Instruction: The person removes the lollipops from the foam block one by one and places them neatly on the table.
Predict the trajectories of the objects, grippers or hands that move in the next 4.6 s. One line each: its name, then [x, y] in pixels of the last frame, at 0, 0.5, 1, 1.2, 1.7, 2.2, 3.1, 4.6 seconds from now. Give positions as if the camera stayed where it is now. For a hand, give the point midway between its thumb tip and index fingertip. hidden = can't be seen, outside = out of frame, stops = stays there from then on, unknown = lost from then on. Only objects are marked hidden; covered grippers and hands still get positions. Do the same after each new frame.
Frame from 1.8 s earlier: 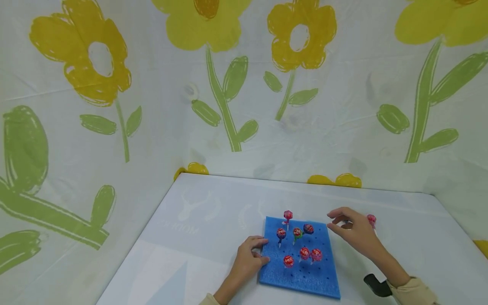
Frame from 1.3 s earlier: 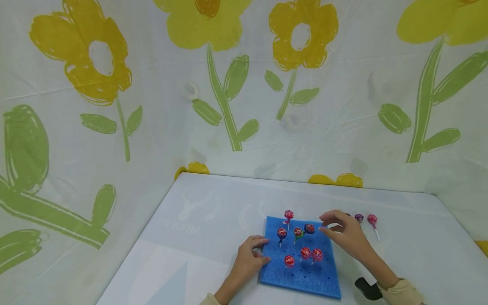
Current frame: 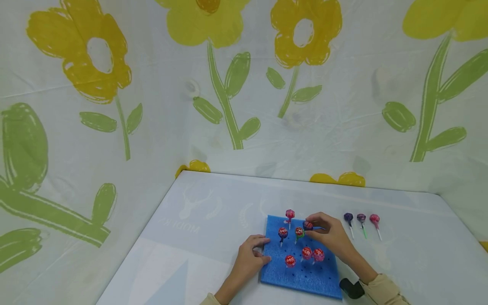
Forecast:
purple-wrapped lollipop: [308, 226] [309, 224] [314, 219] [318, 218] [327, 215] [340, 214] [363, 218] [386, 215]
right hand: [304, 227] [306, 225] [312, 219] [316, 217] [325, 215] [337, 213] [361, 218] [385, 212]

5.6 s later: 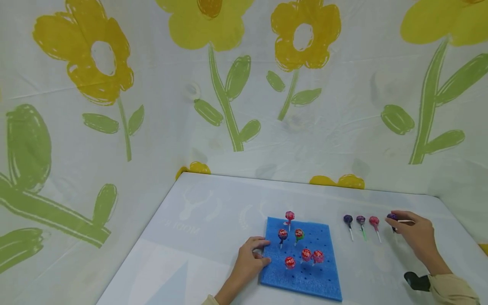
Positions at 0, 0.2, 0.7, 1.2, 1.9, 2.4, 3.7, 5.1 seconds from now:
right hand: [391, 217] [389, 218] [386, 221] [387, 224] [388, 226] [389, 225] [364, 223] [336, 244]

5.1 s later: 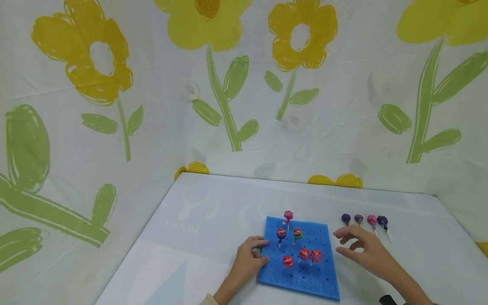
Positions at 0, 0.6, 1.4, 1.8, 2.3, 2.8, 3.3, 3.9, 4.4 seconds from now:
pink-wrapped lollipop: [316, 256] [316, 256] [316, 256] [317, 254] [314, 253] [317, 251] [326, 244] [339, 238] [350, 234]
right hand: [334, 242] [322, 253] [311, 257] [313, 256] [311, 256] [313, 252] [322, 244] [336, 238] [347, 234]

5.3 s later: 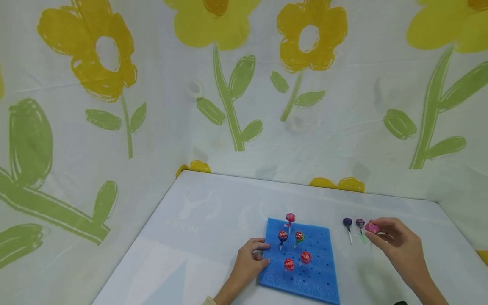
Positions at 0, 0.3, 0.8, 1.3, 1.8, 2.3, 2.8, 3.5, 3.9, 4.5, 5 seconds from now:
pink-wrapped lollipop: [372, 228] [377, 223] [387, 221] [393, 218] [399, 218] [403, 220] [401, 223] [398, 226] stops
right hand: [369, 229] [375, 223] [385, 220] [391, 216] [396, 216] [399, 218] [399, 221] [399, 227] [397, 228] [401, 226] [394, 223]

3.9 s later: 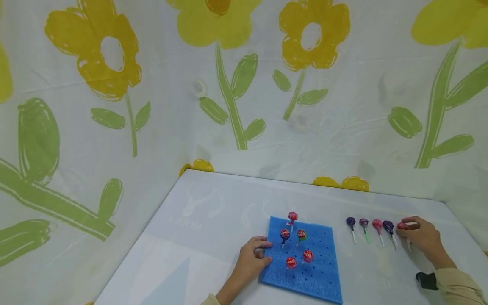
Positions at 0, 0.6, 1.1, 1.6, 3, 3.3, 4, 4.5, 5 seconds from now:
right hand: [402, 228] [406, 226] [399, 223] [385, 223] [349, 234] [342, 235] [325, 243] [311, 251] [301, 257]

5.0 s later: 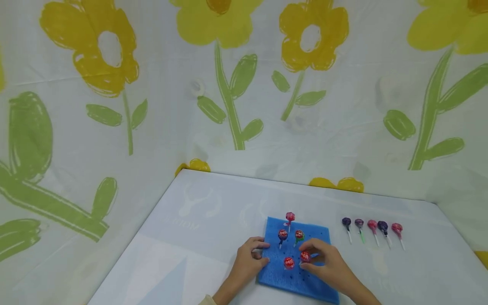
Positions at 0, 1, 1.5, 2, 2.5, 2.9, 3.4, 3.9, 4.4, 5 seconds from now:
red and pink lollipop: [304, 257] [303, 254] [313, 244] [328, 236] [340, 232] [349, 232] [357, 235] [354, 241] [353, 245] [351, 250]
right hand: [299, 258] [299, 255] [310, 244] [326, 236] [338, 231] [346, 230] [356, 233] [352, 237] [350, 242] [351, 249]

